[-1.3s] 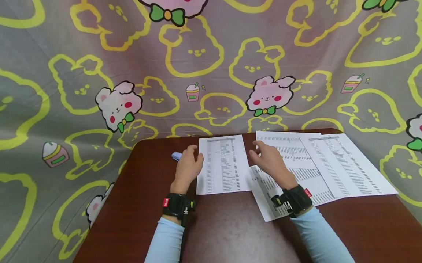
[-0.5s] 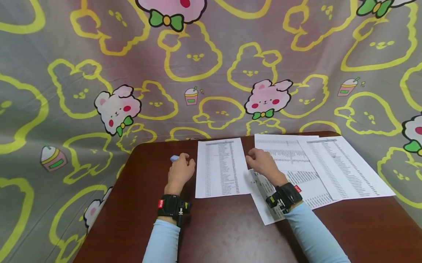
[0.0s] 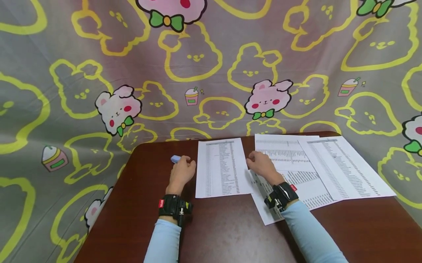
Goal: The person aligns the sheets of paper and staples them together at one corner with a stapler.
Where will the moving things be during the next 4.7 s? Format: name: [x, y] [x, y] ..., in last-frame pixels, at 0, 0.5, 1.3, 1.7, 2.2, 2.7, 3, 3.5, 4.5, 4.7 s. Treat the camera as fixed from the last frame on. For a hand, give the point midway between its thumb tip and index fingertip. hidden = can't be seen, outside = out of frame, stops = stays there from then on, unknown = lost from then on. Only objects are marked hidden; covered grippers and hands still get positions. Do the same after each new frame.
left hand: [184, 158] [185, 161] [185, 162] [186, 164] [188, 166] [189, 170] [190, 171] [189, 173] [189, 166] [188, 165]
right hand: [238, 158] [239, 161] [239, 164] [239, 165] [238, 167] [237, 167] [238, 168] [237, 167] [240, 163] [239, 162]

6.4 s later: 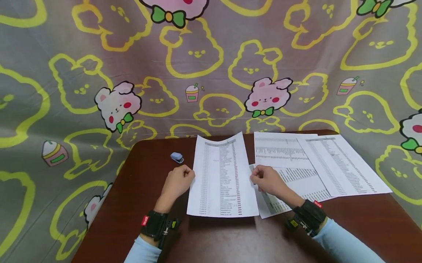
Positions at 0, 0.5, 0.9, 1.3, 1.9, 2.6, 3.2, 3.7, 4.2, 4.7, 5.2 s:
printed sheet with dense list: [222, 176] [222, 184] [224, 185] [227, 188] [226, 195] [226, 201] [224, 205] [224, 207] [223, 208] stops
left hand: [185, 172] [184, 181] [186, 185] [188, 189] [185, 196] [184, 202] [183, 205] [182, 207] [182, 207] [180, 205] [186, 189]
right hand: [241, 176] [242, 182] [244, 186] [246, 188] [246, 195] [245, 201] [242, 205] [241, 206] [240, 206] [241, 205] [245, 199]

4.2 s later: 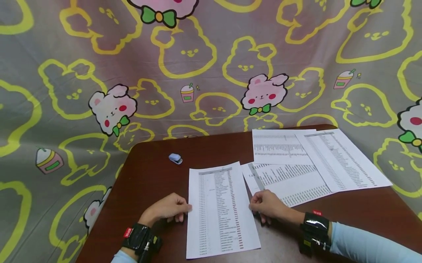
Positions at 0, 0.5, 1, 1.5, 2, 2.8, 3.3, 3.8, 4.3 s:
left hand: [181, 209] [179, 206] [185, 190] [199, 176] [214, 166] [232, 161] [236, 162] stops
right hand: [240, 205] [240, 204] [244, 198] [250, 191] [250, 200] [254, 211] [255, 214] [256, 213] [256, 210]

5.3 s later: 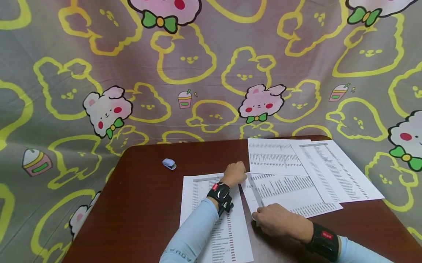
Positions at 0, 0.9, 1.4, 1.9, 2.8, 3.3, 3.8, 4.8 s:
printed sheet with gray header and red column: [288, 196] [281, 213] [276, 205] [275, 209] [266, 204] [259, 198] [240, 191] [233, 183]
left hand: [234, 173] [232, 171] [231, 171] [230, 177] [216, 189] [207, 178] [194, 161] [190, 158]
right hand: [249, 219] [244, 190] [242, 168] [245, 170] [252, 164] [252, 158] [248, 159] [249, 153]

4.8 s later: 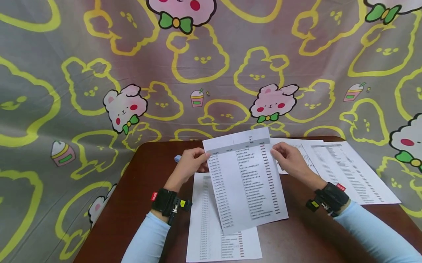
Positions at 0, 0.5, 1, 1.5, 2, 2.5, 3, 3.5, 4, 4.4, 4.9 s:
printed sheet with gray header and red column: [244, 180] [240, 181] [231, 186] [224, 197] [222, 205] [222, 214] stops
left hand: [201, 155] [196, 147] [190, 149] [186, 160] [186, 168] [186, 177] [187, 179] stops
right hand: [260, 151] [256, 150] [250, 155] [242, 167] [239, 176] [237, 185] stops

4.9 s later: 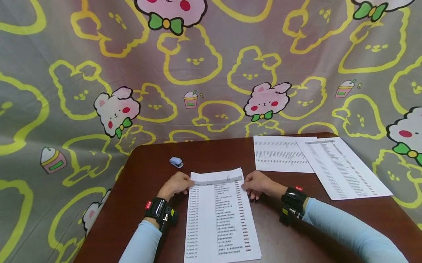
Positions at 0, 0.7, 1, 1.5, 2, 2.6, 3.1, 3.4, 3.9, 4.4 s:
left hand: [186, 182] [186, 182] [186, 183] [186, 182] [185, 182] [186, 174] [200, 164] [209, 162] [222, 161] [223, 162]
right hand: [234, 187] [234, 184] [235, 184] [236, 185] [236, 185] [241, 178] [251, 169] [253, 167] [247, 168] [247, 167]

